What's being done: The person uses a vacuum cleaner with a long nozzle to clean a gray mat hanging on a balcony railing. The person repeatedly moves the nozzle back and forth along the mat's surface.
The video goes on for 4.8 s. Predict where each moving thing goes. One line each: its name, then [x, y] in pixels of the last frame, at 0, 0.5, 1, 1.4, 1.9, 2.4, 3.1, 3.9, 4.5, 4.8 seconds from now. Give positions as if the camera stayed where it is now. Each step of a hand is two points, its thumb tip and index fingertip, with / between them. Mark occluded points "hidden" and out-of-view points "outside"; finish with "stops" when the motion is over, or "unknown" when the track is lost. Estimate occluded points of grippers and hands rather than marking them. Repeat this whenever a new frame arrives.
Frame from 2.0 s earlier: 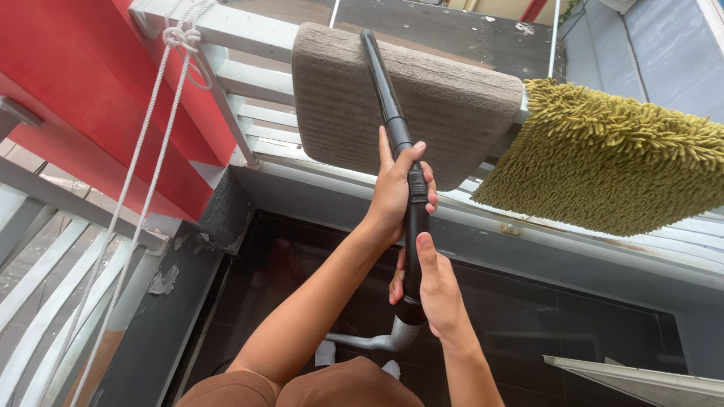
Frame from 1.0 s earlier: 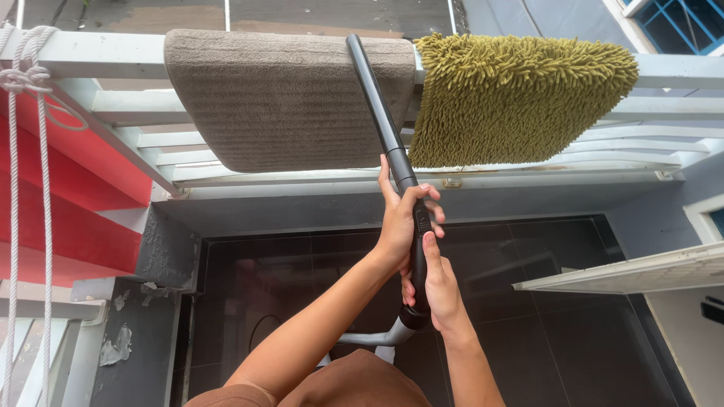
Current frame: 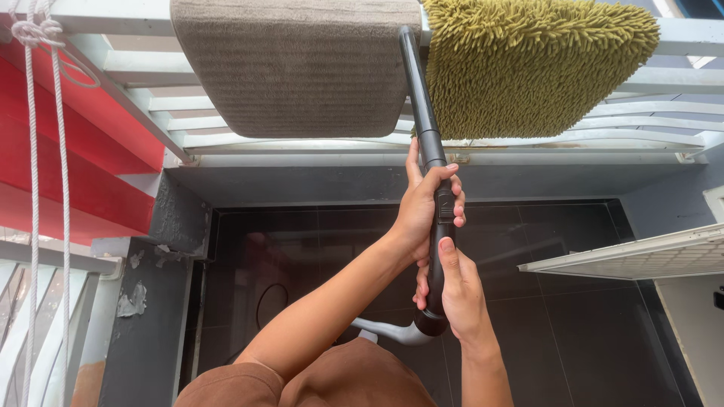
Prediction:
black vacuum wand with nozzle and gray hose: [438, 179] [422, 199] [387, 197] [341, 199] [294, 200] [281, 195] [332, 191] [394, 188] [387, 193] [345, 187]
left hand: [451, 169]/[414, 138] [431, 179]/[400, 150] [389, 168]/[374, 150] [340, 167]/[334, 152] [289, 170]/[281, 158] [274, 167]/[263, 158] [319, 171]/[317, 163] [413, 197]/[389, 167] [406, 200]/[386, 176] [366, 190]/[347, 171]
right hand: [452, 238]/[420, 264] [436, 255]/[411, 274] [401, 241]/[379, 262] [352, 240]/[339, 262] [308, 239]/[300, 262] [296, 235]/[290, 252] [345, 228]/[336, 250] [400, 231]/[381, 246] [398, 236]/[380, 252] [361, 230]/[348, 247]

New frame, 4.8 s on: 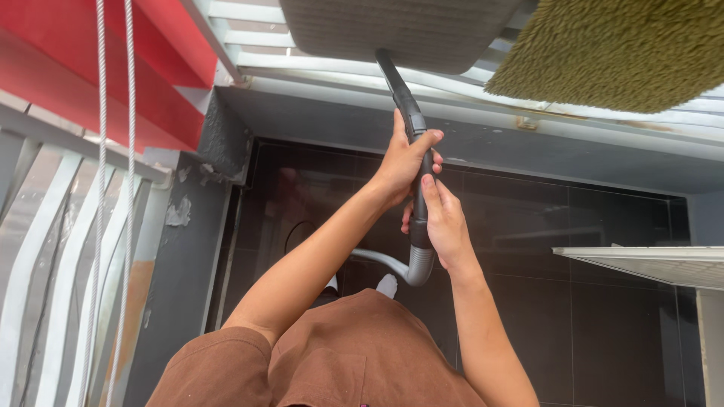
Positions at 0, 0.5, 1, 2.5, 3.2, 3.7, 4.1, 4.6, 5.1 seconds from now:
black vacuum wand with nozzle and gray hose: [417, 127] [343, 121] [384, 121] [391, 121] [349, 116] [436, 129] [448, 139] [412, 139] [378, 121]
left hand: [440, 134]/[418, 111] [366, 123]/[342, 105] [403, 126]/[359, 109] [413, 132]/[398, 114] [371, 125]/[353, 106] [447, 130]/[421, 119] [445, 99]/[437, 102] [412, 111]/[408, 103] [390, 126]/[366, 93]
right hand: [430, 176]/[408, 193] [364, 167]/[351, 188] [401, 162]/[385, 184] [403, 164]/[388, 186] [367, 159]/[355, 184] [448, 181]/[425, 199] [471, 201]/[443, 220] [419, 181]/[405, 198] [398, 170]/[379, 185]

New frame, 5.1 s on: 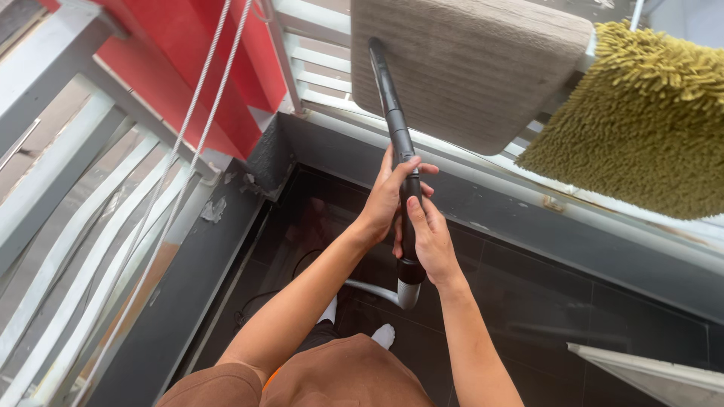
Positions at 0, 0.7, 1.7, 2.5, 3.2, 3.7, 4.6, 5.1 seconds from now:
black vacuum wand with nozzle and gray hose: [406, 156] [415, 142] [558, 166] [587, 187] [473, 131] [497, 104] [477, 78] [467, 51]
left hand: [415, 161]/[402, 134] [426, 161]/[392, 121] [577, 189]/[526, 137] [607, 211]/[566, 154] [493, 139]/[440, 113] [529, 152]/[458, 104] [504, 117]/[442, 83] [492, 84]/[432, 54]
right hand: [414, 198]/[396, 209] [424, 183]/[398, 186] [563, 211]/[530, 197] [591, 230]/[550, 229] [501, 221]/[472, 226] [516, 202]/[481, 207] [505, 163]/[465, 192] [500, 131]/[458, 161]

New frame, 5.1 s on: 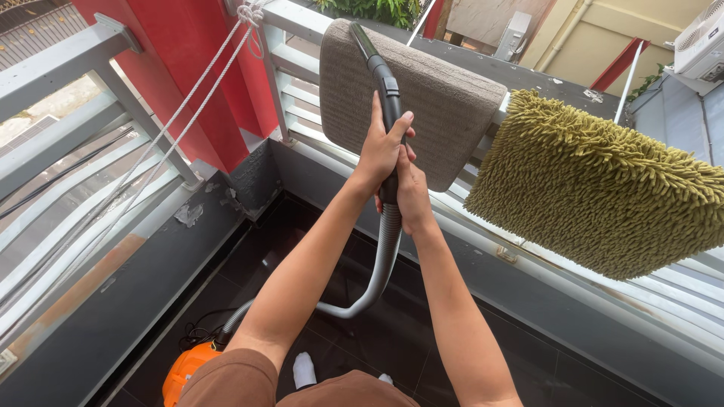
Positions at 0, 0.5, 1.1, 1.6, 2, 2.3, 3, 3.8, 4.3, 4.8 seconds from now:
black vacuum wand with nozzle and gray hose: [389, 88] [384, 94] [380, 107] [367, 103] [370, 118] [375, 124] [394, 120] [476, 147] [477, 149] [391, 132]
left hand: [409, 116]/[374, 92] [391, 121]/[368, 97] [389, 139]/[366, 115] [376, 131]/[355, 113] [379, 144]/[356, 123] [386, 152]/[360, 128] [404, 153]/[379, 126] [477, 181]/[456, 145] [474, 179]/[464, 148] [402, 163]/[375, 139]
right hand: [407, 148]/[379, 173] [400, 154]/[377, 176] [393, 167]/[371, 189] [379, 161]/[364, 187] [379, 173]/[358, 188] [387, 179]/[363, 200] [407, 188]/[383, 221] [465, 219]/[427, 234] [459, 224]/[425, 242] [412, 201]/[377, 219]

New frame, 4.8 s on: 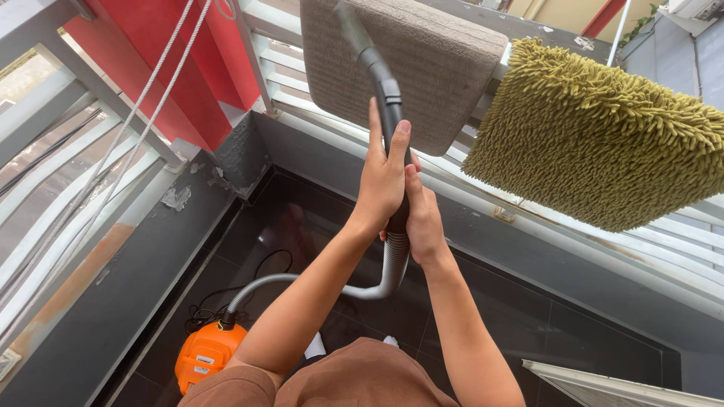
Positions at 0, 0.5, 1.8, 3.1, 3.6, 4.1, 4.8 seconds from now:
black vacuum wand with nozzle and gray hose: [390, 94] [403, 100] [390, 105] [430, 126] [464, 152] [485, 156] [451, 153]
left hand: [405, 128]/[372, 103] [418, 139]/[384, 105] [399, 143]/[378, 110] [450, 152]/[411, 113] [484, 164]/[435, 128] [513, 208]/[460, 159] [457, 193]/[434, 149]
right hand: [417, 169]/[380, 190] [421, 181]/[384, 195] [402, 190]/[376, 209] [445, 209]/[413, 225] [479, 238]/[446, 252] [499, 244]/[466, 256] [445, 233]/[419, 247]

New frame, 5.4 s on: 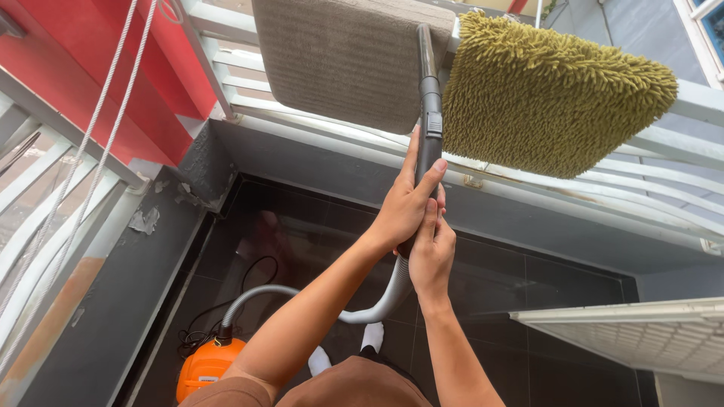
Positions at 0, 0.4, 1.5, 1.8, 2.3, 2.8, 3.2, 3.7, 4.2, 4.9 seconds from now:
black vacuum wand with nozzle and gray hose: [432, 127] [449, 136] [423, 132] [393, 120] [285, 84] [302, 106] [346, 120] [393, 142] [429, 150] [414, 132]
left hand: [444, 169]/[417, 127] [464, 172]/[434, 127] [439, 165]/[411, 114] [402, 152]/[381, 103] [299, 109]/[271, 71] [309, 130]/[279, 81] [352, 150]/[324, 96] [407, 169]/[369, 115] [444, 176]/[406, 127] [426, 157]/[396, 117]
right hand: [434, 204]/[405, 226] [454, 205]/[426, 207] [423, 205]/[401, 215] [384, 197]/[366, 206] [295, 156]/[281, 161] [307, 171]/[295, 180] [346, 186]/[329, 194] [399, 206]/[379, 212] [431, 212]/[409, 214] [411, 198]/[392, 202]

